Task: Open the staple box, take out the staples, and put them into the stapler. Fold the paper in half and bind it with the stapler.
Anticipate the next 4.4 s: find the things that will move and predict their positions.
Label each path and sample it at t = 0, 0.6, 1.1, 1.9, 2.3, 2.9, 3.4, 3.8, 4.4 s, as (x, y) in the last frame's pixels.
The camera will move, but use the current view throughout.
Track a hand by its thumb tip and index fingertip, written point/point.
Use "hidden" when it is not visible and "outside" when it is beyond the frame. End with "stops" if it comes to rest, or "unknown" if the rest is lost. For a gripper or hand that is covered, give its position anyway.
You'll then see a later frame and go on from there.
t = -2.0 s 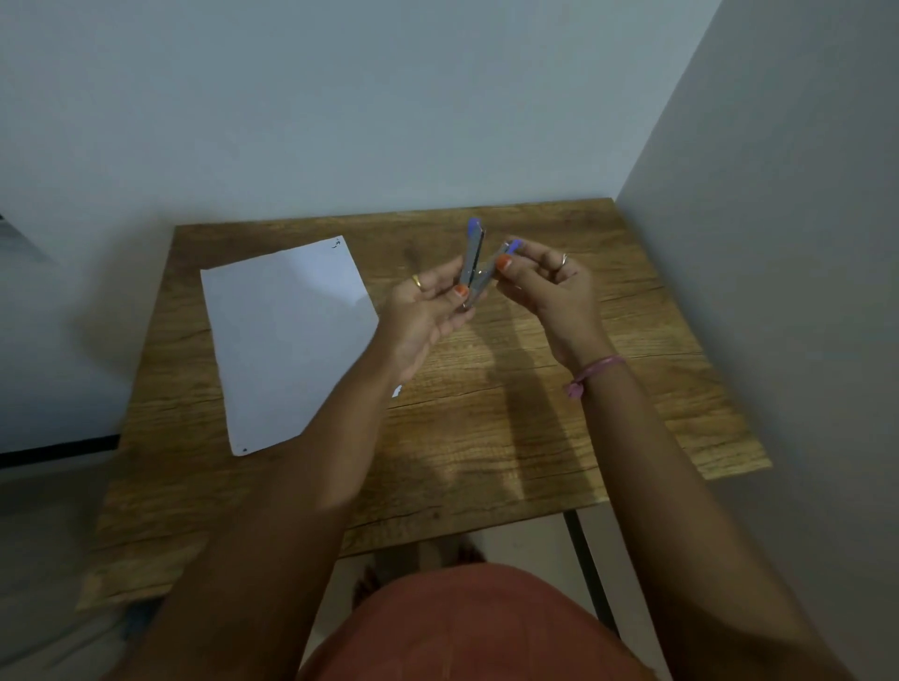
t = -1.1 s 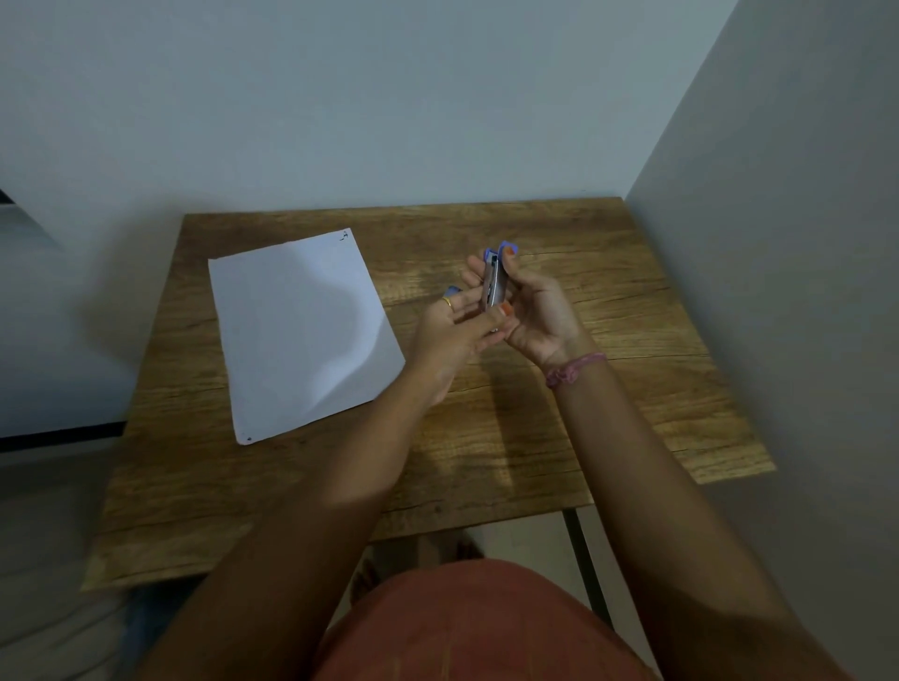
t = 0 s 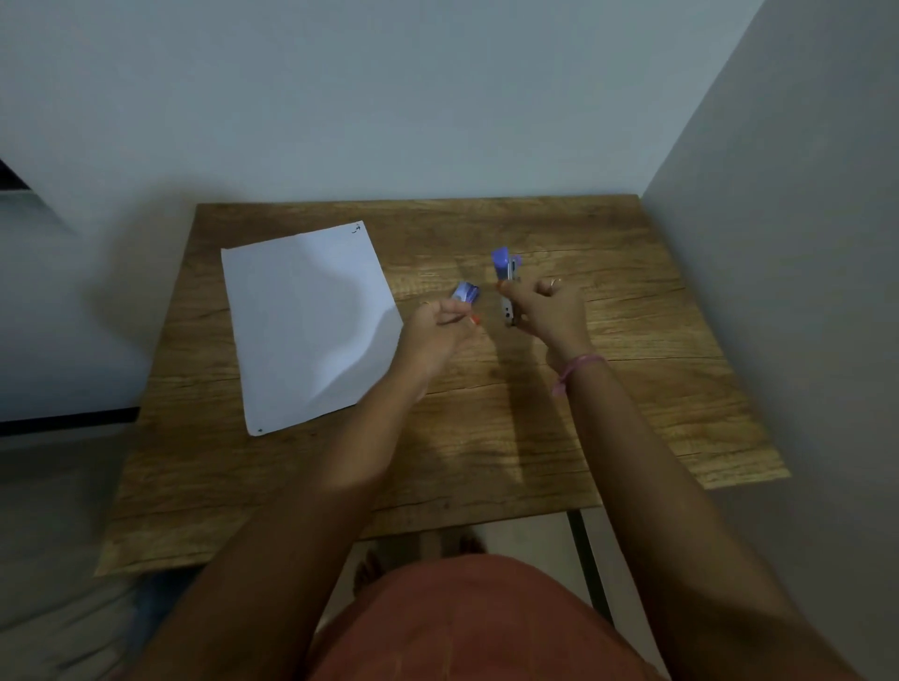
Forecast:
small metal stapler with blue tips: (507, 284) (516, 301) (514, 310) stops
white paper sheets: (312, 324) (312, 324) (311, 324) (308, 337) (282, 279) (286, 271) (309, 340) stops
left hand: (476, 320)/(472, 308) (359, 304)/(361, 298) (268, 335)/(233, 318) (254, 327)/(242, 328) (223, 261)/(224, 267) (231, 320)/(236, 333) (261, 376)/(255, 392) (255, 371)/(234, 399) (256, 367)/(240, 392)
right hand: (498, 288)/(513, 301) (506, 299)/(526, 310) (375, 300)/(397, 289) (387, 310)/(384, 305) (368, 223)/(386, 239) (394, 304)/(397, 318) (400, 344)/(405, 353) (401, 341)/(406, 351) (398, 334)/(407, 340)

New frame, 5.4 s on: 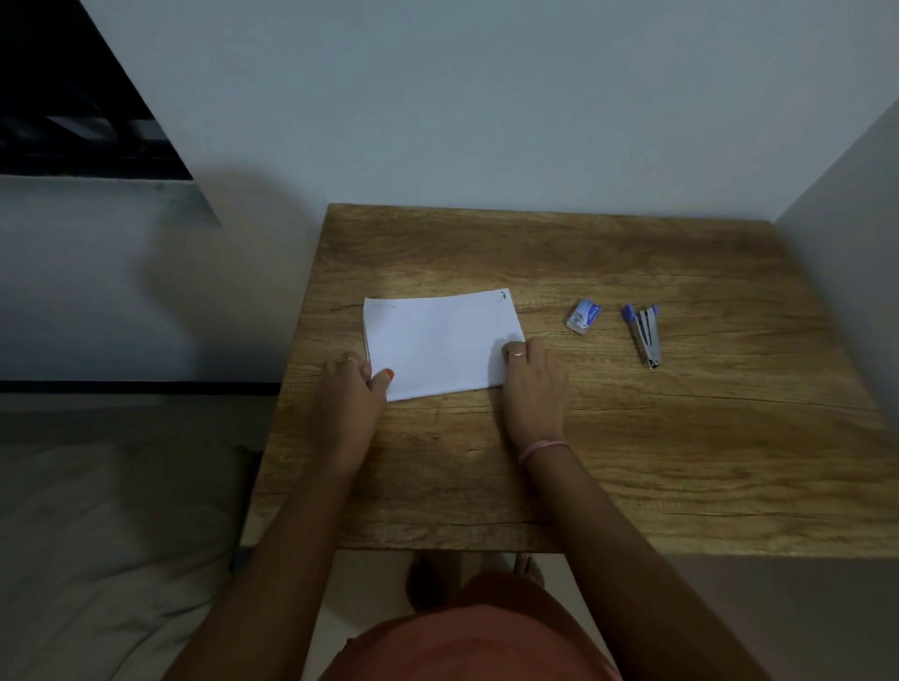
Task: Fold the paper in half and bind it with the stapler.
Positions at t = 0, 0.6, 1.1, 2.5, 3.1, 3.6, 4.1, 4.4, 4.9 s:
small metal stapler with blue tips: (645, 334) (645, 334) (645, 334) (645, 334) (645, 334) (645, 334) (648, 327) (651, 331) (692, 320)
white paper sheets: (442, 344) (444, 345) (446, 342) (453, 346) (482, 321) (566, 266) (550, 221) (570, 206) (655, 150)
left hand: (389, 368)/(372, 383) (387, 368)/(373, 382) (436, 423)/(436, 392) (397, 420)/(395, 408) (416, 367)/(389, 359) (509, 327)/(502, 298) (507, 293)/(495, 246) (529, 283)/(516, 236) (590, 247)/(583, 189)
right hand: (515, 365)/(516, 344) (447, 385)/(510, 368) (445, 387)/(510, 360) (528, 358)/(540, 366) (552, 326)/(560, 298) (657, 264)/(653, 232) (628, 337)/(643, 337) (637, 348)/(637, 342) (658, 309)/(639, 284)

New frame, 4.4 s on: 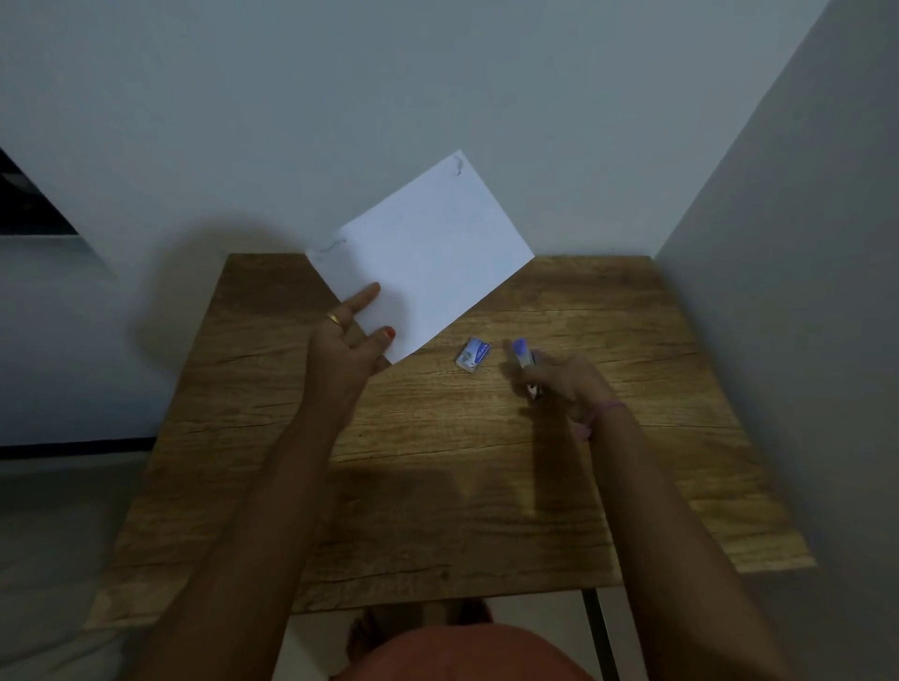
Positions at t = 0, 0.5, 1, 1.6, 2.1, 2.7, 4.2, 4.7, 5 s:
small metal stapler with blue tips: (527, 366) (537, 357) (518, 337) (501, 343) (493, 341) (484, 346) (489, 346) (492, 353) (504, 358)
white paper sheets: (423, 256) (479, 206) (530, 202) (540, 210) (535, 209) (517, 209) (509, 211) (511, 215) (517, 215)
left hand: (391, 330)/(375, 285) (434, 295)/(421, 242) (468, 286)/(475, 223) (472, 288)/(482, 228) (481, 288)/(394, 206) (501, 302)/(501, 291) (448, 235)/(476, 239) (513, 300)/(493, 269) (512, 292)/(503, 270)
right hand: (516, 383)/(520, 376) (509, 348)/(493, 325) (533, 284)/(486, 310) (508, 290)/(481, 308) (489, 293)/(472, 311) (477, 293)/(456, 298) (495, 276)/(461, 285) (492, 279)/(458, 286) (489, 277)/(465, 295)

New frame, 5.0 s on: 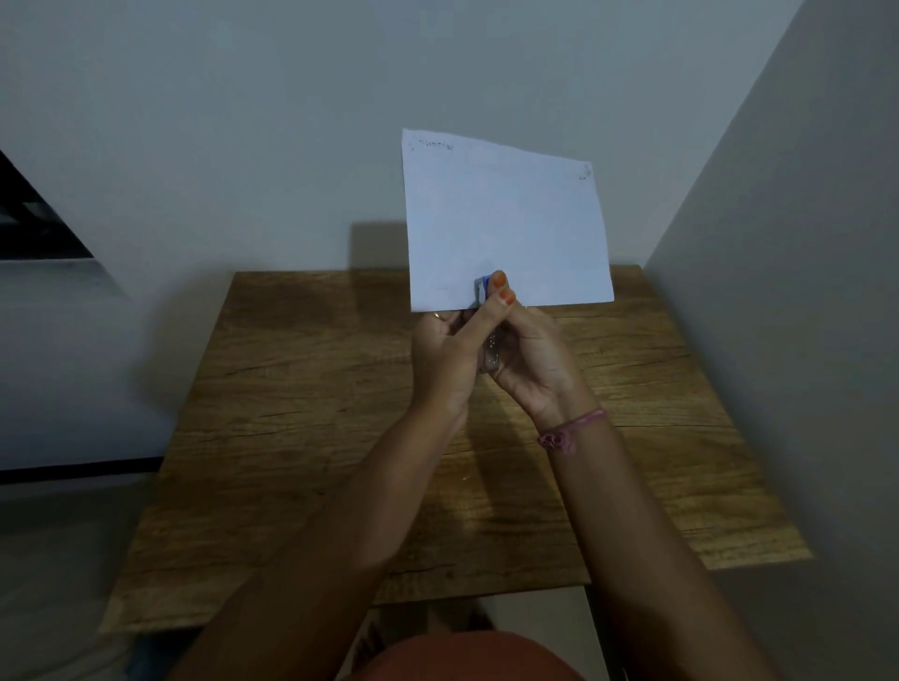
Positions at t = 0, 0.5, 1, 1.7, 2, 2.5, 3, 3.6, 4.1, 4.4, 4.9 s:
small metal stapler with blue tips: (489, 329) (488, 307) (517, 357) (562, 399) stops
white paper sheets: (506, 225) (512, 224) (453, 244) (477, 309) (475, 336) (476, 329) (490, 369) (491, 368) (503, 397) (510, 396) (510, 387)
left hand: (504, 294)/(495, 276) (472, 292)/(491, 288) (407, 282)/(416, 274) (411, 292)/(421, 288) (419, 298)/(428, 308) (424, 339)/(428, 330) (418, 344)/(432, 337) (434, 329)/(427, 323) (480, 338)/(473, 328) (489, 337)/(481, 325) (475, 343)/(471, 337)
right hand: (482, 281)/(461, 300) (480, 274)/(459, 296) (496, 373)/(502, 366) (548, 308)/(525, 325) (521, 325)/(516, 332) (521, 341)/(512, 332) (536, 338)/(523, 338) (554, 337)/(539, 344) (483, 331)/(475, 338) (490, 334)/(480, 334) (499, 322)/(496, 331)

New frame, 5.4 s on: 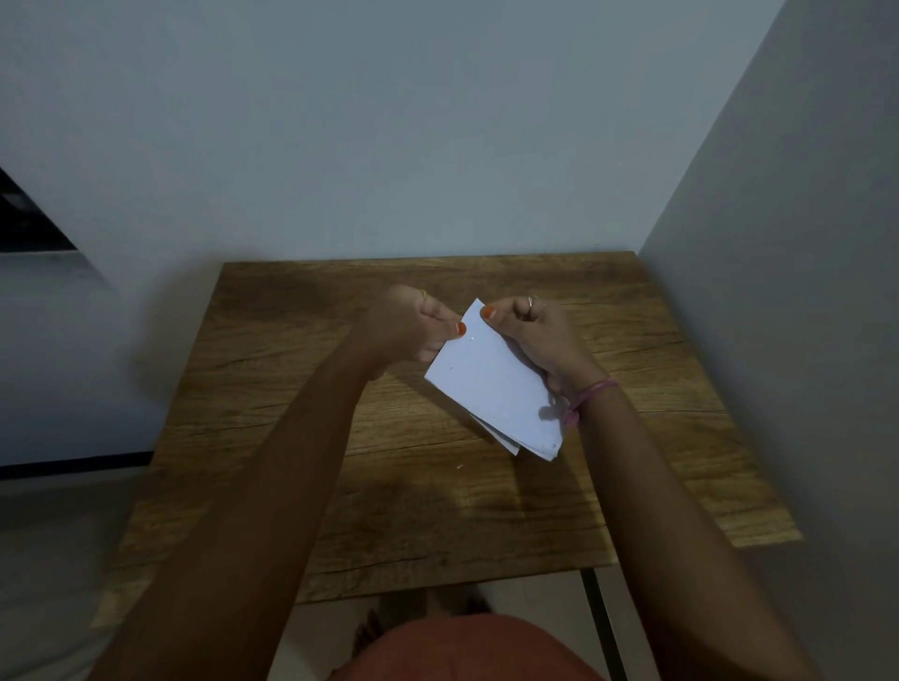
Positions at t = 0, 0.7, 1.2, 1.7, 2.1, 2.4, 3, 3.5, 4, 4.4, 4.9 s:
small metal stapler with blue tips: (555, 385) (555, 385) (555, 385) (555, 385) (555, 385) (555, 385) (513, 337) (497, 332) (497, 326) (497, 325) (502, 306)
white paper sheets: (496, 379) (482, 376) (462, 363) (461, 351) (485, 325) (459, 317) (489, 246) (489, 238) (511, 255) (505, 251) (498, 232)
left hand: (460, 330)/(459, 331) (472, 291)/(469, 296) (451, 276)/(449, 279) (446, 275)/(446, 275) (442, 345)/(436, 321) (429, 343)/(415, 316) (463, 295)/(438, 267) (470, 293)/(445, 259) (477, 308)/(457, 271) (480, 317)/(460, 278) (516, 283)/(500, 261)
right hand: (486, 310)/(482, 322) (478, 299)/(471, 312) (507, 347)/(526, 377) (531, 353)/(536, 365) (547, 324)/(549, 334) (551, 318)/(546, 330) (521, 332)/(499, 328) (514, 300)/(476, 307) (504, 297)/(474, 301) (502, 294)/(475, 299) (492, 281)/(467, 278)

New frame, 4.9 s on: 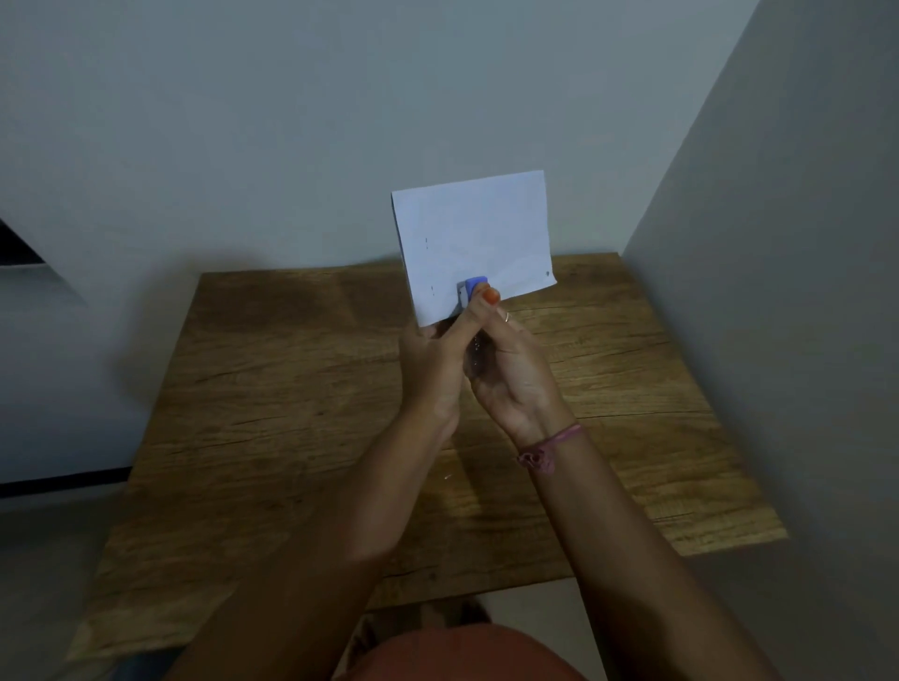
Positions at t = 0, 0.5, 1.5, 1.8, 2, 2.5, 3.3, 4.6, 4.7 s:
small metal stapler with blue tips: (473, 327) (478, 322) (501, 321) (503, 322) (500, 327) (485, 329) (514, 358) (498, 353) (498, 353)
white paper sheets: (475, 243) (477, 238) (462, 247) (463, 245) (464, 251) (452, 254) (372, 322) (365, 358) (366, 359)
left hand: (494, 294)/(478, 272) (461, 281)/(487, 279) (522, 295)/(490, 267) (518, 293)/(499, 274) (517, 296)/(500, 279) (466, 311)/(466, 298) (345, 342)/(347, 336) (334, 354)/(330, 372) (341, 357)/(327, 366)
right hand: (470, 292)/(446, 289) (482, 281)/(453, 293) (496, 287)/(477, 288) (499, 287)/(477, 295) (489, 292)/(474, 288) (483, 289)/(455, 295) (516, 365)/(527, 352) (496, 360)/(517, 342) (496, 362)/(519, 344)

